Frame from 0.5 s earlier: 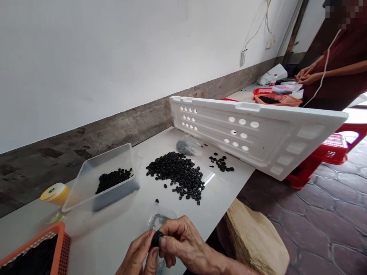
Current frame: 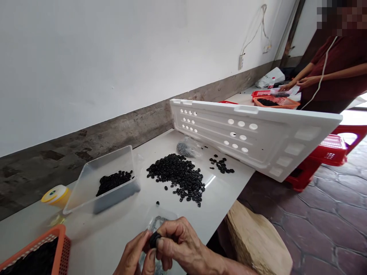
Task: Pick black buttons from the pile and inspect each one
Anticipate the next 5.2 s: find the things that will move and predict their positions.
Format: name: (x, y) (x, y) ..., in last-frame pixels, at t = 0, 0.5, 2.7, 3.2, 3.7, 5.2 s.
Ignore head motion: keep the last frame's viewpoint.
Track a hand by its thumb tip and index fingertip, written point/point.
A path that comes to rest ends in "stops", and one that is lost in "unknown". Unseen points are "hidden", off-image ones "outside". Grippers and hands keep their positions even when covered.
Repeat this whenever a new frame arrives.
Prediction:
small black button: hidden hidden hidden (168, 188) (159, 224) (153, 241)
right hand: (158, 242)/(156, 254) (155, 237)/(153, 246) (172, 193)/(176, 191) (168, 192)/(168, 193) (162, 225)/(155, 225) (159, 242)/(147, 243)

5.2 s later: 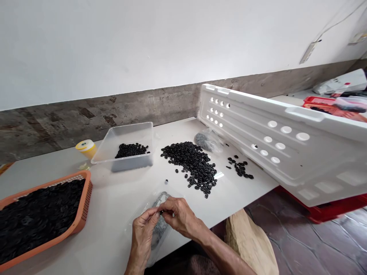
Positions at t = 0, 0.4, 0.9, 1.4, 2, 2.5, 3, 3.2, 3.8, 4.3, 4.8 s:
small black button: (161, 212) (160, 207) (153, 223) (151, 225) (155, 220) (175, 214) (206, 215) (208, 213) (201, 197) (170, 215) (170, 216)
black button: hidden hidden hidden hidden hidden hidden hidden hidden (181, 190) (162, 221) (163, 221)
left hand: (160, 211)/(160, 208) (153, 212)/(153, 211) (145, 223)/(141, 219) (147, 226)/(143, 222) (152, 221)/(149, 217) (153, 204)/(155, 202) (186, 173)/(182, 171) (187, 174)/(184, 172) (183, 189)/(179, 183) (161, 224)/(157, 212) (161, 226)/(158, 213)
right hand: (167, 215)/(156, 212) (161, 207)/(159, 210) (154, 222)/(154, 227) (153, 225)/(152, 230) (157, 219)/(157, 227) (178, 213)/(174, 219) (207, 212)/(204, 219) (211, 210)/(208, 216) (202, 195)/(199, 196) (171, 213)/(169, 214) (170, 214)/(169, 217)

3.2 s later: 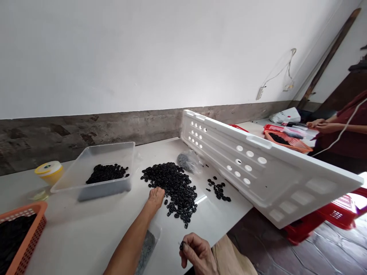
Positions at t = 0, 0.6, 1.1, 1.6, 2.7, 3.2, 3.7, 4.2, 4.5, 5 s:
small black button: (182, 246) (172, 227) (134, 256) (135, 257) (131, 264) (131, 270) outside outside outside outside
black button: hidden (153, 219) (125, 265) (126, 265) (127, 267) (127, 271) outside outside outside outside
left hand: (166, 197)/(162, 196) (154, 218)/(153, 210) (123, 270)/(122, 252) (123, 273)/(122, 254) (126, 272)/(127, 255) outside/(128, 259) outside/(130, 265) outside/(133, 271) outside/(132, 273) outside/(134, 266)
right hand: (183, 242)/(182, 249) (172, 225)/(171, 226) (135, 253)/(134, 255) (134, 254)/(134, 258) (132, 259)/(132, 264) (132, 267)/(130, 265) outside outside outside outside

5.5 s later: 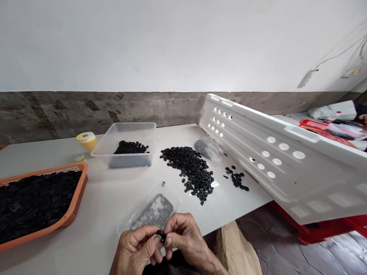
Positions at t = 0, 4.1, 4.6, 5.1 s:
black button: (161, 236) (169, 237) (165, 240) (158, 235)
right hand: (164, 239)/(165, 236) (171, 243)/(168, 234) (172, 233)/(159, 231) (168, 226)/(160, 228)

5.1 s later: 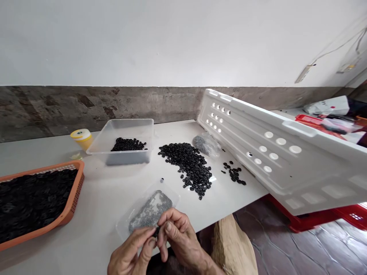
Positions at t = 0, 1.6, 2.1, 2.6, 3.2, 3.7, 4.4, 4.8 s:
small black button: hidden hidden hidden (187, 184) (172, 201) (154, 212) (158, 220) (154, 222)
right hand: (167, 223)/(159, 225) (183, 179)/(187, 179) (181, 175)/(185, 176) (187, 178)/(185, 179) (173, 197)/(169, 198) (157, 212)/(152, 211) (159, 216)/(159, 224) (156, 220)/(157, 229)

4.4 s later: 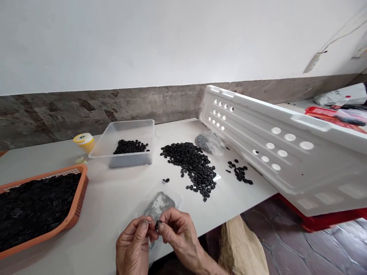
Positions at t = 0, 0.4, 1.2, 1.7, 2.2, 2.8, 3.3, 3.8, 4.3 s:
small black button: (158, 225) (155, 228) (156, 227) (157, 227) (160, 222) (197, 234) (215, 221) (154, 226) (149, 227)
left hand: (146, 221)/(146, 220) (147, 226)/(144, 222) (148, 226)/(146, 223) (151, 227)/(148, 225) (153, 222)/(154, 218) (185, 177)/(183, 179) (196, 169)/(194, 171) (143, 235)/(142, 221) (144, 242)/(140, 226)
right hand: (159, 222)/(160, 229) (156, 226)/(158, 235) (157, 227)/(159, 236) (158, 228)/(160, 237) (160, 222)/(163, 231) (201, 231)/(197, 235) (213, 214)/(213, 222) (154, 226)/(156, 223) (148, 226)/(150, 225)

